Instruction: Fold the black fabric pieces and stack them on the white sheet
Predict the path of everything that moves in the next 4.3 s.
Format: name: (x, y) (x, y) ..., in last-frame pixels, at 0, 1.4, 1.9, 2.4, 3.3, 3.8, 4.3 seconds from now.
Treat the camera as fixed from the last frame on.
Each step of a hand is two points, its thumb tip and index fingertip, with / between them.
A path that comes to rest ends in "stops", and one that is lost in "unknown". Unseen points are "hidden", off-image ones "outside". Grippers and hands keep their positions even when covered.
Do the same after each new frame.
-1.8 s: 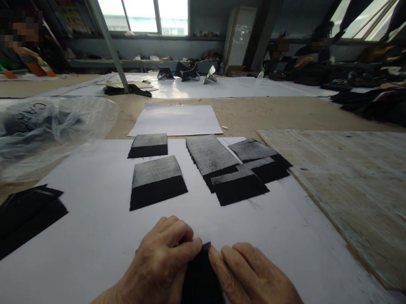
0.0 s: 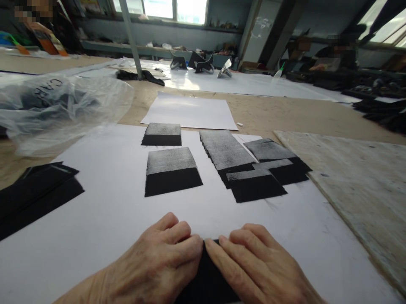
black fabric piece: (206, 274) (172, 275) (162, 277) (158, 273) (159, 274) (167, 278) (177, 279)
left hand: (198, 262)/(193, 273) (155, 250)/(170, 260) (156, 257)/(154, 277) (143, 258)/(161, 256) (134, 294)/(146, 283) (153, 301)/(158, 265) (168, 245)/(180, 242)
right hand: (230, 260)/(211, 247) (203, 255)/(189, 242) (184, 255)/(174, 252) (182, 247)/(172, 247) (167, 247)/(158, 250) (184, 241)/(162, 250) (200, 245)/(192, 257)

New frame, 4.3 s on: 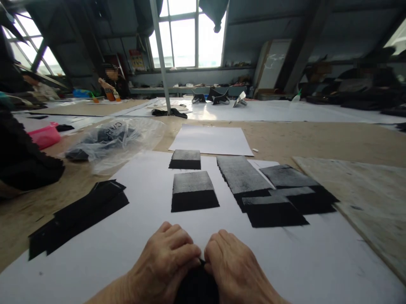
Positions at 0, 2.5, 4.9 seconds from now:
black fabric piece: (198, 285) (91, 204) (106, 199)
black fabric piece: (195, 199) (192, 197) (246, 292)
left hand: (191, 253)/(200, 255) (116, 217)/(125, 203) (229, 258)/(243, 264)
right hand: (217, 260)/(210, 269) (208, 209)/(194, 206) (281, 300)/(257, 274)

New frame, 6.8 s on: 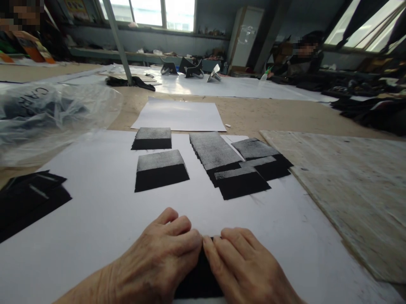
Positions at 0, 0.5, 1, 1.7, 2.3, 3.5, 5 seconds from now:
black fabric piece: (200, 272) (182, 269) (169, 275) (161, 271) (151, 266) (160, 263) hidden
left hand: (198, 254)/(193, 265) (167, 248)/(184, 254) (167, 248)/(171, 267) (152, 249)/(160, 264) (138, 243)/(158, 242) (146, 270)/(153, 278) (161, 214)/(140, 235)
right hand: (218, 255)/(204, 244) (214, 255)/(198, 240) (193, 253)/(185, 252) (185, 249)/(179, 253) (180, 248)/(165, 242) (166, 248)/(157, 250) unknown

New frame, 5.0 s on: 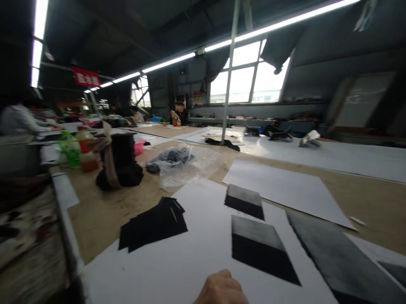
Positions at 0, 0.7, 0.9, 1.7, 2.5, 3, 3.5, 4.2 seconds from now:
black fabric piece: hidden hidden (150, 218) (157, 212) stops
black fabric piece: (262, 257) (262, 257) (262, 257) (258, 239) outside outside outside outside

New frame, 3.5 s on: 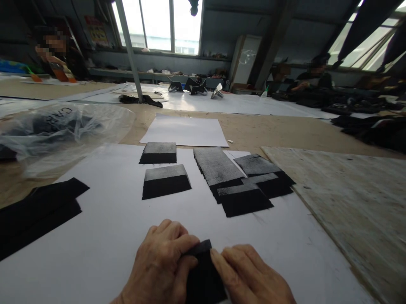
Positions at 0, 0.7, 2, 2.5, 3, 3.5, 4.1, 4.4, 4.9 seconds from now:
black fabric piece: (203, 274) (205, 279) (194, 276) (183, 279) (175, 275) (155, 274) (146, 280) (146, 278) (142, 277)
left hand: (185, 253)/(198, 250) (203, 259)/(208, 251) (187, 267)/(195, 258) (183, 265)/(179, 273) (165, 257)/(174, 275) (146, 257)/(155, 269) (145, 256)/(144, 285) (121, 264)/(147, 262) (120, 278)/(135, 278)
right hand: (229, 274)/(210, 256) (229, 269)/(211, 252) (219, 266)/(209, 267) (199, 261)/(191, 264) (208, 259)/(194, 256) (187, 258)/(178, 261) (170, 257)/(169, 274) (171, 257)/(165, 270) (160, 263)/(146, 256)

